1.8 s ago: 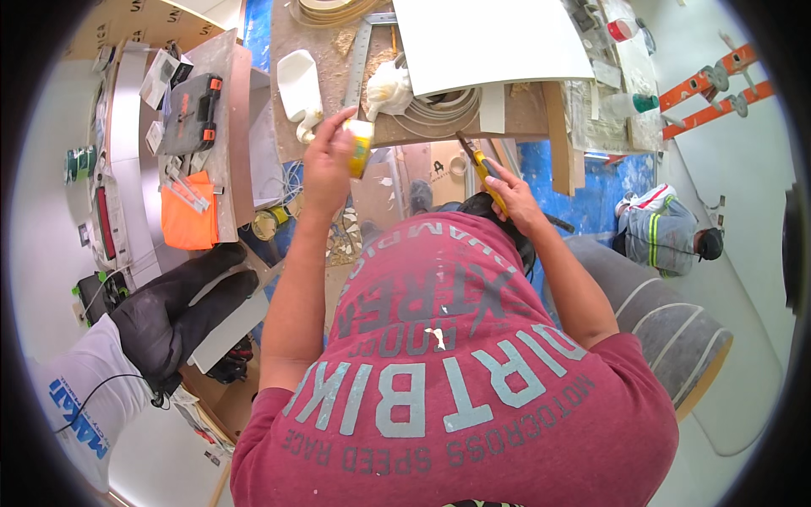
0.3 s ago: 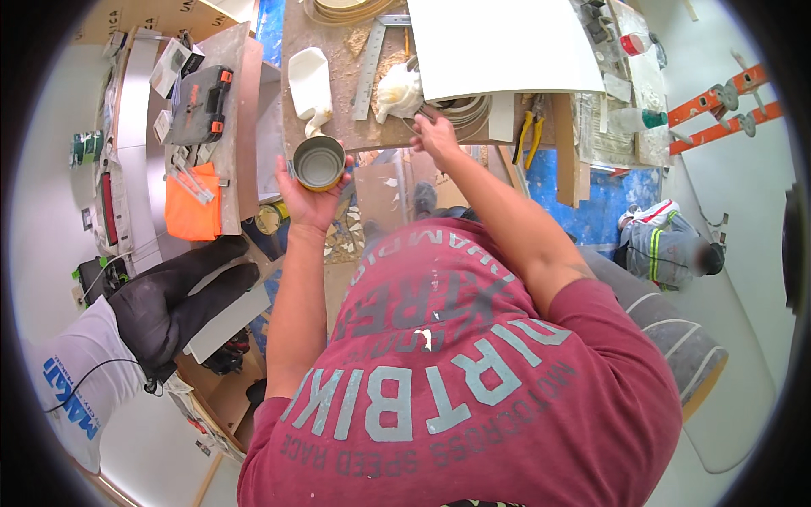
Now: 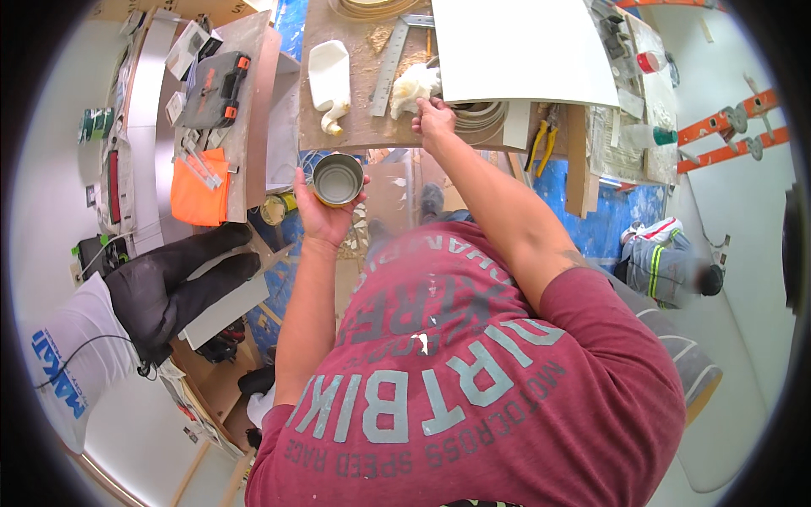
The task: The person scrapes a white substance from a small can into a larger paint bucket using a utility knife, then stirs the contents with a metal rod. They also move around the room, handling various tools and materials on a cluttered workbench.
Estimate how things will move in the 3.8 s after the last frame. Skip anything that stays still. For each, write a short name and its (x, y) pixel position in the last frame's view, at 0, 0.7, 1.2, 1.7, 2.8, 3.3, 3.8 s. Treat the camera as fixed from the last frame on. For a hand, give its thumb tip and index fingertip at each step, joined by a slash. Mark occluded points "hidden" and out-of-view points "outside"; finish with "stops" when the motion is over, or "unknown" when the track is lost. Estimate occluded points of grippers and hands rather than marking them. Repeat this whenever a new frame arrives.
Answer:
small yellow tin can: (337, 180) hidden hidden hidden (359, 152) (388, 155) (366, 122)
yellow-handled tin snips: (544, 137) (544, 137) (546, 133) (539, 172) (426, 170) (426, 187) (434, 182)
white crumpled rag: (416, 89) (360, 151) (379, 164) (375, 155) (379, 247) (417, 217) (401, 171)
left hand: (299, 168)/(342, 153) (320, 149)/(346, 128) (334, 149)/(370, 129) (325, 144)/(361, 121) (343, 127)/(365, 116) (378, 127)/(395, 129) (344, 109)/(372, 93)
right hand: (416, 98)/(419, 100) (355, 209)/(349, 182) (539, 141)/(567, 136) (541, 168)/(537, 160) (423, 167)/(408, 168) (437, 204)/(428, 189) (449, 154)/(406, 156)

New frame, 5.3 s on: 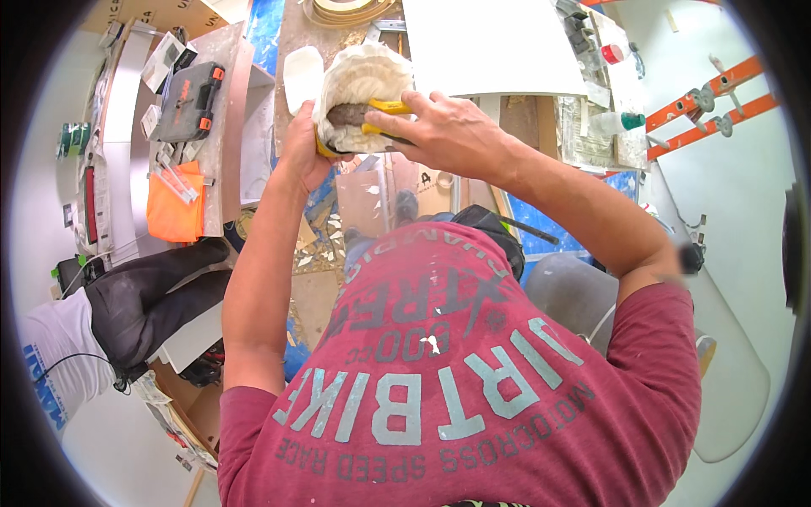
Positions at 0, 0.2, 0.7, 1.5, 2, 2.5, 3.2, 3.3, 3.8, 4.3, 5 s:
small yellow tin can: (327, 142) (345, 129) (337, 124) (351, 130) (330, 153) (308, 166) (330, 153) (347, 144) (421, 132) (413, 189) (491, 279)
yellow-handled tin snips: (374, 117) (380, 131) (394, 169) (419, 161) (492, 150) (378, 63) (501, 138) (501, 119) stops
white crumpled rag: (365, 91) (385, 107) (351, 159) (372, 137) (460, 170) (358, 81) (375, 78) stops
left hand: (320, 94)/(351, 98) (328, 97)/(350, 100) (312, 109)/(341, 98) (329, 116)/(352, 105) (301, 140)/(337, 129) (272, 162)/(309, 137) (310, 133)/(346, 131) (327, 119)/(364, 126) (392, 108)/(422, 115) (413, 214)/(419, 166) (485, 312)/(504, 259)
right hand: (408, 145)/(372, 116) (406, 151)/(384, 129) (411, 150)/(371, 161) (425, 162)/(402, 140) (495, 163)/(490, 137) (382, 97)/(383, 72) (491, 149)/(515, 135) (479, 128)/(507, 117) (414, 162)/(443, 116) (401, 218)/(434, 188) (467, 308)/(510, 278)

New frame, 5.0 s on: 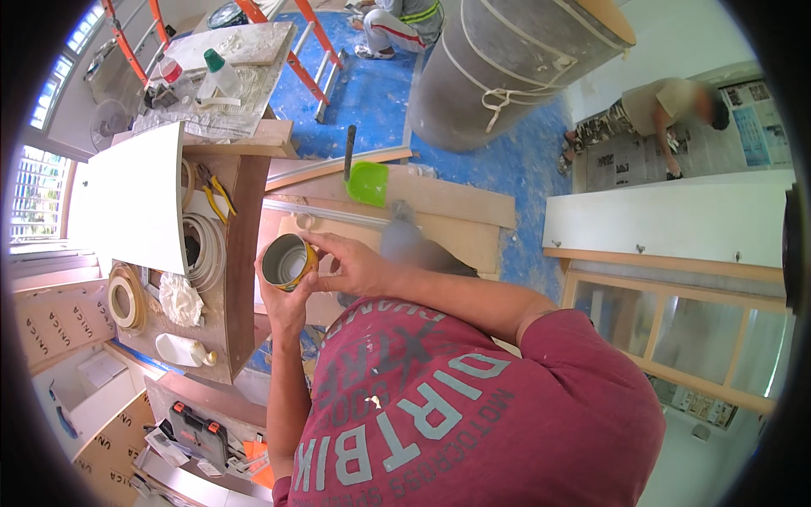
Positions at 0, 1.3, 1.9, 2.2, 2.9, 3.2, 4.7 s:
small yellow tin can: (289, 261) (382, 52) outside outside outside (264, 11) outside
left hand: (318, 273)/(279, 240) (399, 55)/(374, 48) outside outside outside (274, 5)/(260, 16) outside/(220, 4)
right hand: (312, 291)/(302, 233) (475, 45)/(477, 30) (420, 4)/outside outside outside outside outside

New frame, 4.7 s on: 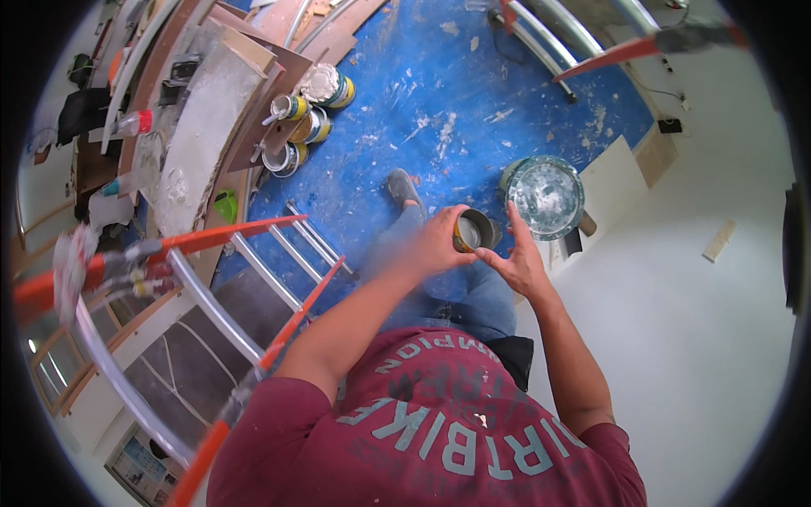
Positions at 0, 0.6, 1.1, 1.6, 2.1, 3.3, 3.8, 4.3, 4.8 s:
small yellow tin can: (474, 231) (420, 123) (387, 99) (372, 48) (382, 83) (417, 84) stops
small open paint can with a stick: (289, 108) (289, 108) (289, 108) (289, 108) (289, 108) (300, 89) (303, 86) (306, 84) (310, 81)
left hand: (481, 256)/(465, 208) (394, 160)/(370, 132) (345, 133)/(331, 126) (315, 137)/(303, 133) (321, 168)/(300, 171) (319, 90)/(292, 95) (294, 128)/(292, 134) (293, 163)/(300, 162) (304, 167)/(300, 169)
right hand: (481, 252)/(513, 202) (418, 140)/(433, 102) (391, 110)/(388, 84) (375, 58)/(372, 31) (385, 91)/(384, 67) (400, 89)/(407, 73) (392, 111)/(392, 101) (398, 102)/(400, 93) (400, 98)/(402, 92)

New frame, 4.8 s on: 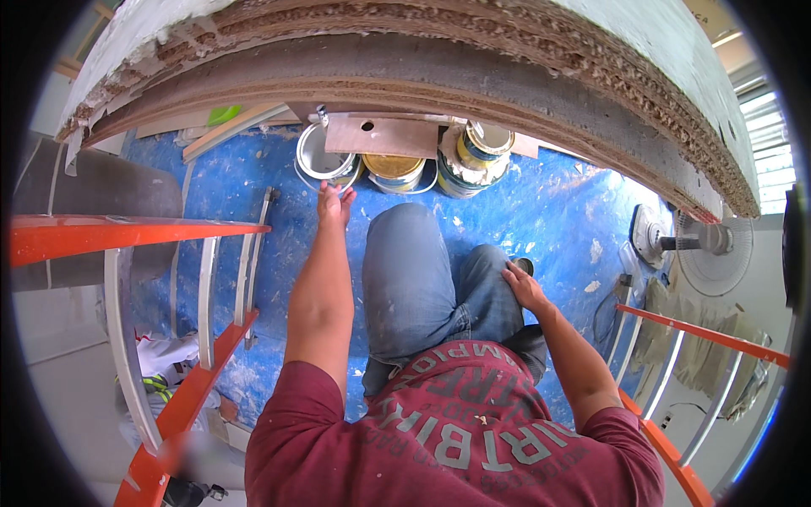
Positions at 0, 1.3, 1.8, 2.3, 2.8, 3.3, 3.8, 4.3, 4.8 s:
small plywood board with a hole: (381, 136) (386, 134) (392, 139) (366, 140) (341, 141) (315, 143) stops
large paint can with a gold lid: (394, 170) (394, 170) (394, 170) (405, 162) (416, 154) (445, 187) (530, 230) (568, 229) (570, 227)
left hand: (332, 186)/(325, 179) (364, 133)/(361, 147) (350, 123)/(351, 131) (282, 150)/(289, 149) (419, 196)/(414, 185) (410, 170)/(401, 178) (502, 218)/(485, 216) (536, 225)/(524, 229) (551, 230)/(534, 228)
right hand: (506, 271)/(509, 261) (503, 270)/(508, 261) (500, 270)/(507, 259) (515, 270)/(538, 254) (504, 266)/(537, 253) (498, 265)/(525, 257) (524, 263)/(552, 262) (541, 253)/(548, 249) (547, 262)/(552, 261)

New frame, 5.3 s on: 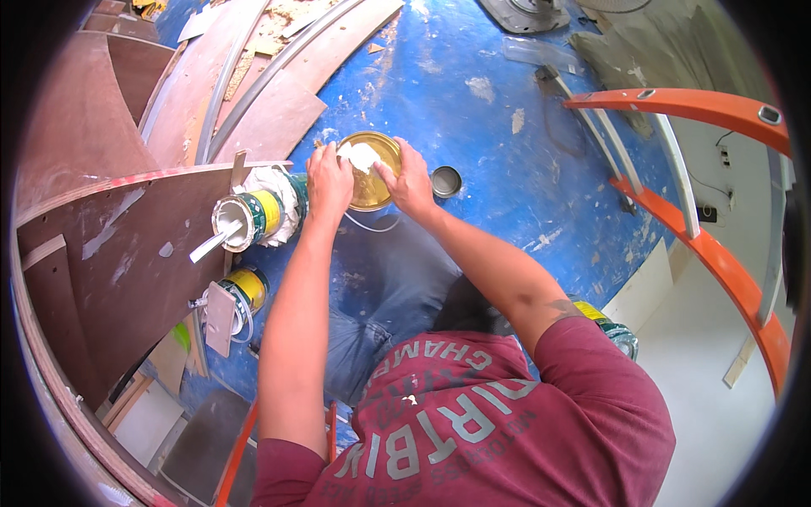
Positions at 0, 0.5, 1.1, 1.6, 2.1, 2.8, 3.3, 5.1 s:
left hand: (345, 155)/(338, 146) (360, 166)/(341, 151) (324, 283)/(289, 274) (324, 305)/(285, 310) (318, 313)/(282, 318) (391, 372)/(354, 342) (420, 393)/(391, 367) (482, 436)/(468, 419)
right hand: (378, 165)/(400, 140) (389, 159)/(404, 136) (374, 110)/(387, 74) (177, 159)/(159, 104) (397, 201)/(379, 170) (393, 206)/(390, 199) (497, 343)/(503, 315) (551, 287)/(530, 241)

